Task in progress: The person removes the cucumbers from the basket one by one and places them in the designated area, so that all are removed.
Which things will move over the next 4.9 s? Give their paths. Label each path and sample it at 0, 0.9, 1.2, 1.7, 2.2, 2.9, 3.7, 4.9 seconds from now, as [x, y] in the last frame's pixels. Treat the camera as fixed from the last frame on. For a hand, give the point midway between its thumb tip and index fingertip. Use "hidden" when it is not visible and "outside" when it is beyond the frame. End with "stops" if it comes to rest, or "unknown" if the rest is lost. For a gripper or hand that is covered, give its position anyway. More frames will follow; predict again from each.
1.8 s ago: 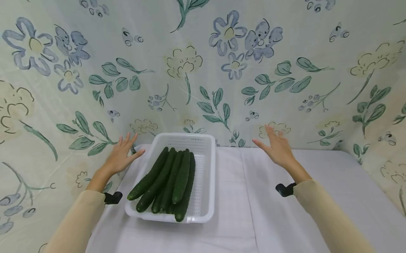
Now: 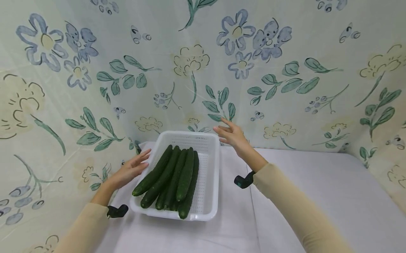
right hand: [221, 123] [201, 137] [197, 141] [193, 148] [191, 155] [189, 159] [187, 160] [192, 158]

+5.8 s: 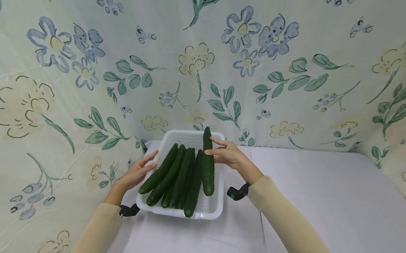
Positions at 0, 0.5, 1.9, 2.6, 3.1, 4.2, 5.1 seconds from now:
dark green cucumber: [208, 162] [222, 158] [234, 176] [233, 181] stops
right hand: [211, 145] [227, 141] [239, 160] [236, 167] [234, 168] [236, 168] [238, 143]

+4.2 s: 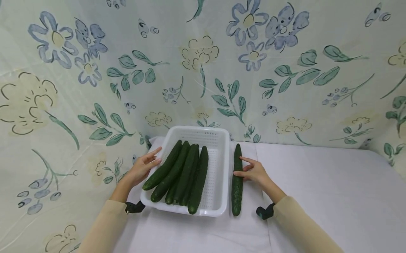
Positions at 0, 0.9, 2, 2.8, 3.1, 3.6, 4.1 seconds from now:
right hand: [241, 165] [243, 140] [206, 137] [201, 149] [201, 152] [202, 156] [202, 161]

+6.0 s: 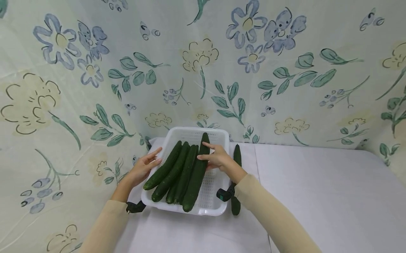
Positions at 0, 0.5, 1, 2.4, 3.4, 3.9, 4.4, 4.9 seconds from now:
long dark green cucumber: [198, 172] [203, 169] [214, 167] [253, 176] [260, 185] [254, 182] [251, 181] [249, 181]
right hand: [203, 150] [207, 144] [218, 140] [258, 149] [265, 161] [258, 160] [255, 159] [251, 160]

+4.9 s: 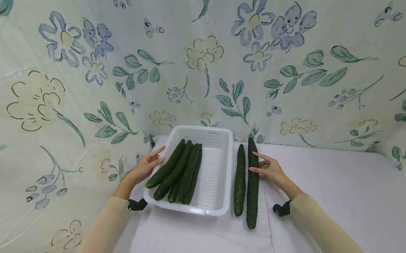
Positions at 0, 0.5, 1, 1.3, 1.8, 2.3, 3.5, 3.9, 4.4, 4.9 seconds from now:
right hand: [255, 160] [255, 161] [260, 150] [257, 141] [234, 129] [212, 134] [195, 149] [194, 152] stops

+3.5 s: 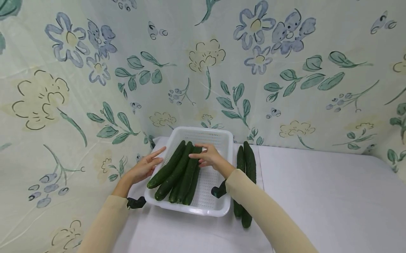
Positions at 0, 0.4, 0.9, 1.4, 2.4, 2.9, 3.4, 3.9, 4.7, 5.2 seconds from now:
slim dark green cucumber: [190, 174] [190, 174] [189, 174] [189, 173] [199, 164] [209, 161] [223, 160] [236, 162] [254, 170] [261, 174]
right hand: [196, 150] [195, 153] [193, 156] [194, 156] [204, 143] [214, 138] [228, 136] [240, 139] [257, 147] [266, 152]

